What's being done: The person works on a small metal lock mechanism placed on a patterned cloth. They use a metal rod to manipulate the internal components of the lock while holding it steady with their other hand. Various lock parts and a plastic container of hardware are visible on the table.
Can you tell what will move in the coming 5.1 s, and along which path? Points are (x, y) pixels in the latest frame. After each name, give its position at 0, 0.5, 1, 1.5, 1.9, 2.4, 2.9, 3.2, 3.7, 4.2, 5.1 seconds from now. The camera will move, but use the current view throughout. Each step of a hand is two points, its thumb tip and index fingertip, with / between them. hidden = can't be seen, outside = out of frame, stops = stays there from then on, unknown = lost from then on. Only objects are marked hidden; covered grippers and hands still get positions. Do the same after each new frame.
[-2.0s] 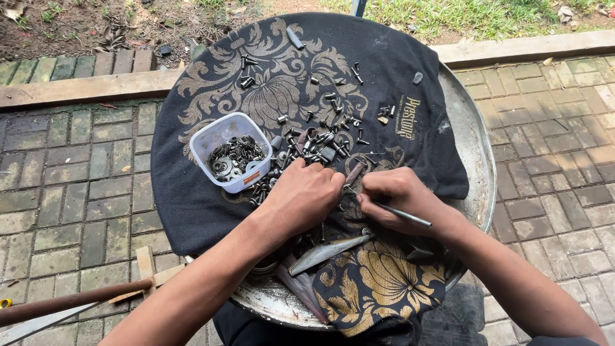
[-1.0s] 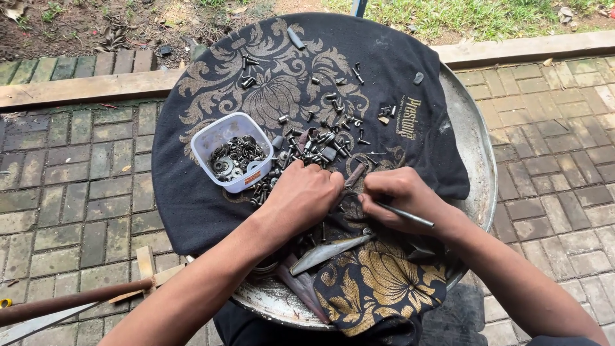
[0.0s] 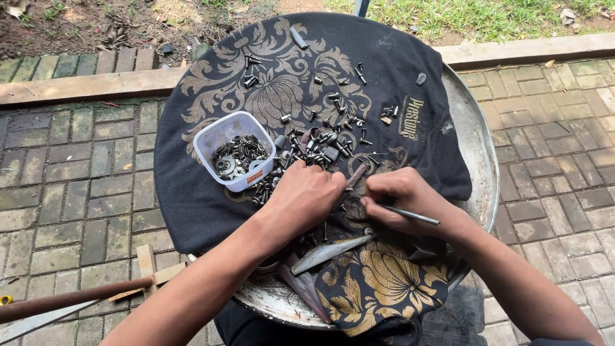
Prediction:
thin metal rod tool: (402, 212) (401, 210) (399, 214) (397, 213) (398, 212) (400, 210) (401, 196) (398, 198) (397, 198) (395, 198) (393, 214)
right hand: (362, 201)/(385, 208) (362, 193)/(389, 204) (358, 200)/(386, 207) (358, 198)/(383, 206) (361, 195)/(383, 205) (362, 196)/(381, 206) (366, 188)/(375, 194) (363, 192)/(374, 196) (363, 191)/(376, 197) (364, 192)/(377, 196) (358, 198)/(379, 202)

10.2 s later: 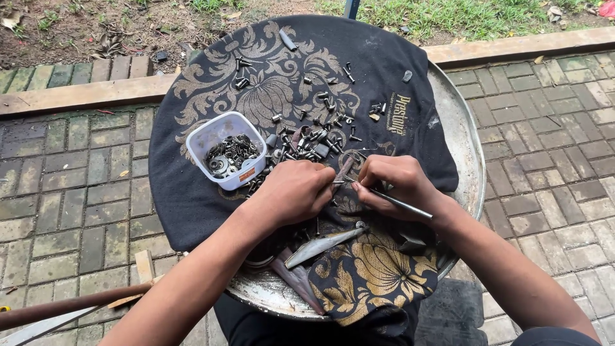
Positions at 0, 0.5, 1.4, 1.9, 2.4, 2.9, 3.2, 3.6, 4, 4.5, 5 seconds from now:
thin metal rod tool: (391, 199) (385, 203) (384, 200) (388, 194) (389, 197) (386, 203) (386, 202) (386, 196) (387, 196) (392, 188) (395, 181)
small metal lock part with pin: (337, 182) (338, 184) (337, 182) (339, 183) (339, 184) (339, 185) (339, 185) (339, 185) (337, 174) (344, 168) (344, 173)
left hand: (329, 188)/(322, 185) (331, 189)/(322, 187) (329, 188)/(318, 188) (329, 192)/(320, 189) (332, 192)/(320, 192) (332, 191)/(319, 190) (332, 191)/(320, 191) (330, 192)/(319, 191) (332, 177)/(320, 180) (334, 191)/(335, 173) (331, 185)/(330, 177)
right hand: (356, 185)/(372, 191) (352, 190)/(367, 194) (352, 193)/(369, 197) (353, 186)/(367, 193) (355, 188)/(369, 195) (353, 196)/(368, 200) (354, 194)/(369, 199) (355, 190)/(368, 195) (353, 194)/(359, 195) (360, 190)/(366, 192) (359, 183)/(366, 187)

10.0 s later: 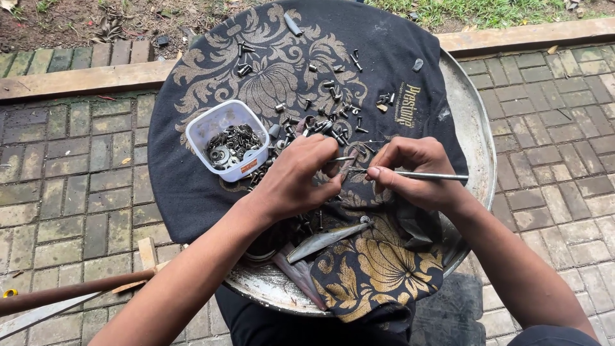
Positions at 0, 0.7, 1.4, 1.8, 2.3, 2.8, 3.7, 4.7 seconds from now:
thin metal rod tool: (411, 174) (412, 179) (413, 178) (359, 198) (350, 195) (319, 159) hidden hidden
small metal lock part with pin: (342, 160) (341, 148) (328, 178) (331, 178) (335, 177) (340, 177) stops
left hand: (344, 172)/(330, 169) (334, 174)/(331, 161) (338, 176)/(332, 163) (345, 171)/(349, 170) (342, 165)/(338, 152) (347, 150)/(347, 139) (354, 159)/(352, 155) (344, 155)/(345, 155)
right hand: (373, 172)/(382, 180) (373, 173)/(384, 179) (374, 168)/(379, 163) (362, 168)/(354, 174) (355, 173)/(350, 169) (369, 150)/(372, 108) (368, 172)/(421, 74) (383, 185)/(413, 95)

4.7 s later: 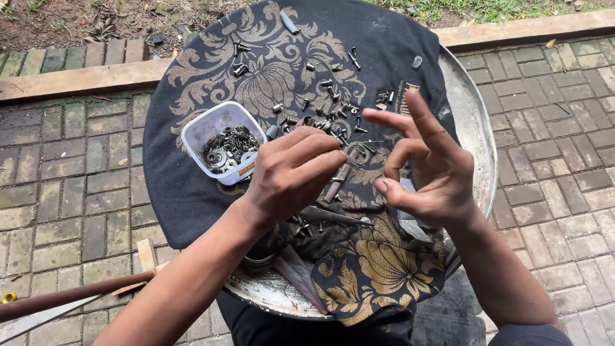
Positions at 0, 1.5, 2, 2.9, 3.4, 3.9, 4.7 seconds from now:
left hand: (341, 159)/(342, 158) (340, 160)/(344, 160) (341, 162)/(345, 159) (352, 167)/(357, 172) (355, 168)/(363, 171) (353, 166)/(362, 172) (361, 176)/(372, 167)
right hand: (381, 189)/(411, 97) (377, 201)/(374, 116) (368, 188)/(372, 149) (365, 169)/(370, 170) (369, 167)/(373, 169) (358, 174)/(364, 169) (368, 175)/(375, 175)

